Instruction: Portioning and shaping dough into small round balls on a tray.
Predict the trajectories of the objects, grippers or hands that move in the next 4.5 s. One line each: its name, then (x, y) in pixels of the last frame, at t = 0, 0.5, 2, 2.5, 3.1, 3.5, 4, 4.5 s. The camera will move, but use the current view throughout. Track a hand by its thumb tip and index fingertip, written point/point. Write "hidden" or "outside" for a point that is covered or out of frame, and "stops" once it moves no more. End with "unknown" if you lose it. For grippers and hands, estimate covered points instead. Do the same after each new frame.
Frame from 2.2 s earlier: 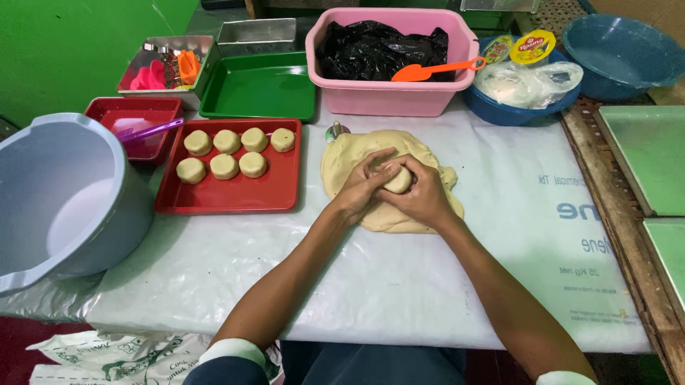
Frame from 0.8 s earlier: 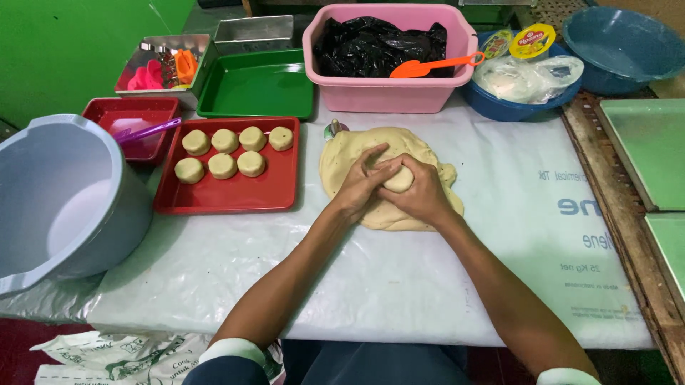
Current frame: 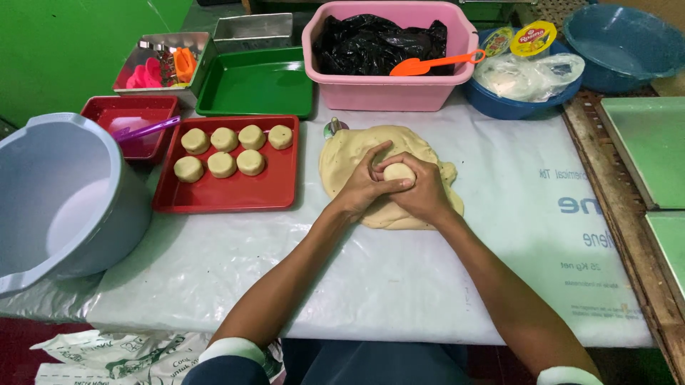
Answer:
small round dough piece: (399, 175) (389, 168) (381, 173) stops
left hand: (404, 184)/(387, 142) (399, 165)/(390, 140) (407, 189)/(404, 179) (409, 187)/(403, 176) (410, 187)/(401, 174) (411, 186)/(401, 173) (408, 188)/(402, 175) (405, 188)/(403, 174)

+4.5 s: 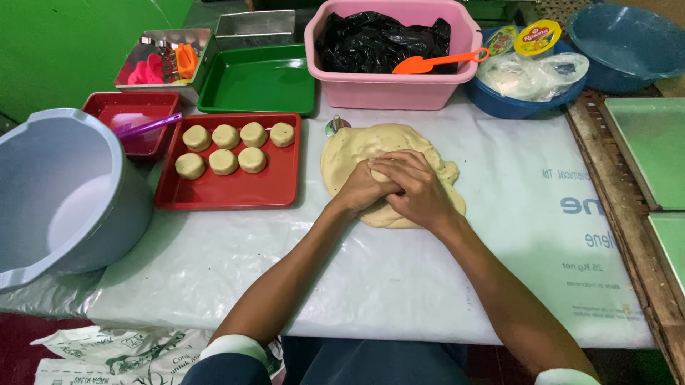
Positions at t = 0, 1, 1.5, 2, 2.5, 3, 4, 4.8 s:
small round dough piece: (382, 172) (381, 168) (391, 163) (401, 177) (402, 173) (403, 174) (405, 175) (391, 164)
left hand: (408, 188)/(405, 173) (405, 174)/(396, 165) (401, 162)/(390, 145) (400, 167)/(392, 139) (408, 176)/(389, 137) (409, 180)/(386, 134) (407, 180)/(394, 143) (386, 144)/(392, 137)
right hand: (384, 184)/(370, 165) (381, 191)/(381, 149) (381, 177)/(392, 150) (379, 187)/(383, 168) (389, 183)/(388, 164) (387, 186)/(387, 168) (385, 184)/(384, 161) (380, 184)/(390, 137)

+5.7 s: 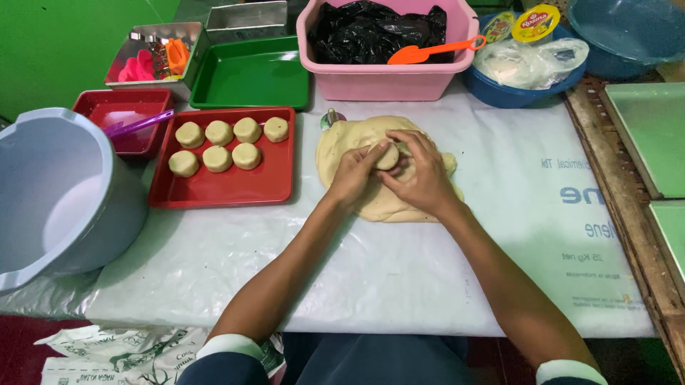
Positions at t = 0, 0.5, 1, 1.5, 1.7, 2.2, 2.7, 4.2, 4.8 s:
left hand: (388, 140)/(395, 150) (392, 146)/(397, 153) (398, 162)/(397, 164) (401, 157)/(402, 164) (403, 159)/(402, 163) (408, 167)/(402, 165) (393, 147)/(394, 134) (401, 162)/(393, 141) (403, 169)/(397, 148)
right hand: (380, 172)/(386, 134) (377, 175)/(383, 135) (381, 179)/(379, 144) (374, 179)/(376, 147) (377, 179)/(376, 148) (382, 181)/(372, 148) (385, 163)/(394, 126) (401, 142)/(399, 123) (399, 147)/(395, 139)

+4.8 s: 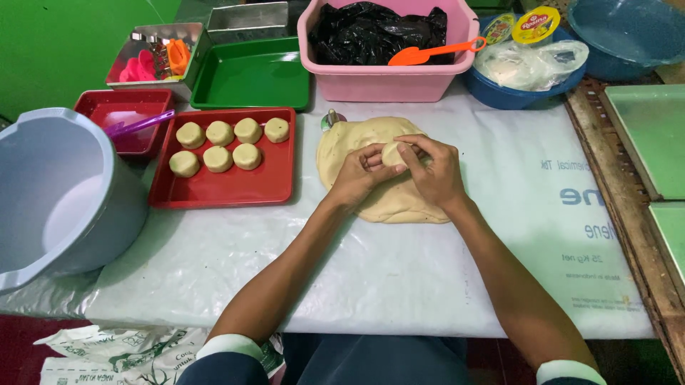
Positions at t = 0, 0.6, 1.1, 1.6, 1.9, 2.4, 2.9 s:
small round dough piece: (395, 155) (388, 148) (391, 157) (398, 169) (400, 169) (392, 167) (398, 169)
left hand: (403, 170)/(396, 148) (393, 150)/(392, 143) (400, 160)/(398, 150) (394, 161)/(393, 152) (399, 162)/(388, 148) (399, 166)/(383, 136) (403, 175)/(390, 137)
right hand: (399, 147)/(395, 140) (388, 170)/(388, 129) (386, 174)/(388, 137) (378, 178)/(379, 154) (381, 178)/(379, 152) (381, 189)/(374, 147) (382, 189)/(378, 156)

